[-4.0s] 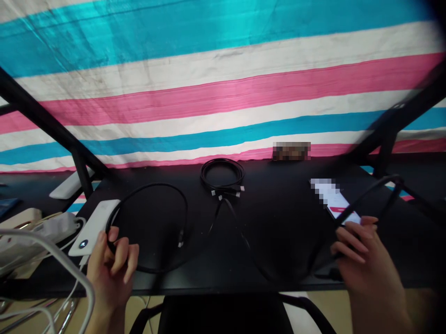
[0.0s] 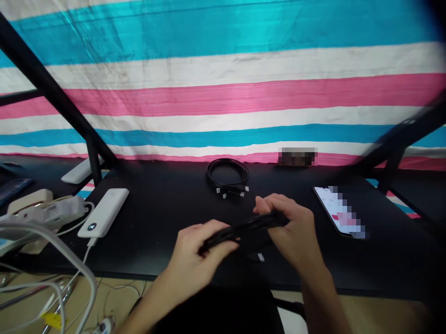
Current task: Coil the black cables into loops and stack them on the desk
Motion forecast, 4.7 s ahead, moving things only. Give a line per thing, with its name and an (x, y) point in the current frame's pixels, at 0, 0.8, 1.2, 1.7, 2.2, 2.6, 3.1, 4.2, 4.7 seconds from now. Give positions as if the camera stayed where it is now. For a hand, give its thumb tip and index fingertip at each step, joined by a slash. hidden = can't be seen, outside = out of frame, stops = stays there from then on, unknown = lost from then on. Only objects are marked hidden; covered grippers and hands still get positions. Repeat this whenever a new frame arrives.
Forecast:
black cable: (242, 232) (238, 213) (245, 236) (241, 240) (244, 239) (236, 247) (247, 237) (248, 244) (222, 217)
left hand: (237, 245)/(236, 242) (210, 206)/(196, 234) (226, 219)/(212, 241) (219, 228)/(215, 237) (211, 232)/(193, 205) (203, 227)/(179, 214) (212, 228)/(204, 207) (234, 239)/(225, 228) (209, 208)/(207, 223)
right hand: (257, 202)/(262, 220) (275, 216)/(286, 237) (255, 223)/(259, 203) (240, 239)/(240, 239) (255, 255)/(256, 244) (264, 267)/(255, 253) (298, 247)/(287, 235) (260, 223)/(256, 222) (238, 227)/(237, 230)

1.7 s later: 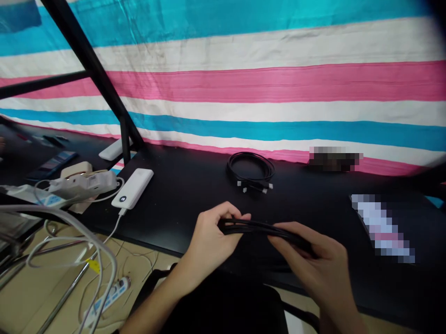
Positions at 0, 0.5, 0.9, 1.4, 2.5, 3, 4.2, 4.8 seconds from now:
black cable: (265, 236) (267, 236) (257, 241) (269, 234) (269, 241) (242, 210) (250, 164) (250, 165)
left hand: (246, 220)/(240, 227) (235, 222)/(215, 194) (225, 216)/(200, 200) (235, 219)/(225, 197) (259, 234)/(246, 221) (234, 199)/(228, 213) (246, 171)/(240, 179) (216, 180)/(211, 189)
right hand: (268, 233)/(268, 233) (286, 253)/(289, 242) (298, 267)/(287, 251) (340, 255)/(325, 240) (289, 222)/(283, 220) (262, 222)/(259, 226) (278, 169)/(281, 162) (291, 188)/(290, 192)

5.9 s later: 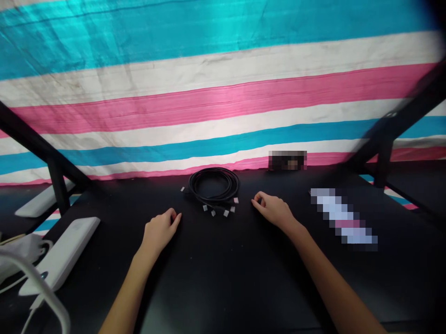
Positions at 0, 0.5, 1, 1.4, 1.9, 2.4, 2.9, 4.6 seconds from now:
black cable: (214, 184) (214, 184) (214, 184) (214, 184) (214, 184) (213, 184) (199, 184) hidden
bundle of coiled black cables: (215, 191) (215, 191) (215, 191) (215, 191) (215, 191) (215, 191) (201, 194) (147, 201)
left hand: (180, 214)/(174, 224) (180, 214)/(175, 224) (180, 215)/(175, 224) (179, 214)/(176, 222) (197, 213)/(194, 200) (232, 215)/(220, 191) (205, 214)/(204, 200) unknown

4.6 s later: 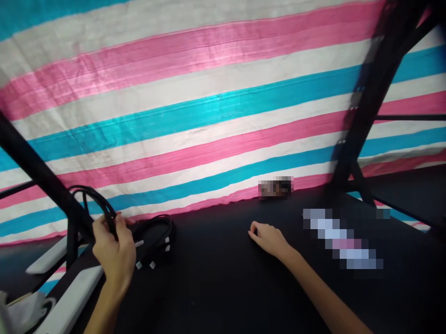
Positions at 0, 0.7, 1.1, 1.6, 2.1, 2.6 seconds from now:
black cable: hidden (198, 242) (199, 248) (204, 246) (216, 235) (211, 241)
right hand: (252, 231)/(253, 235) (231, 230)/(224, 247) (227, 234)/(219, 258) (221, 249)/(221, 250) (233, 224)/(225, 221) (232, 227)/(229, 234)

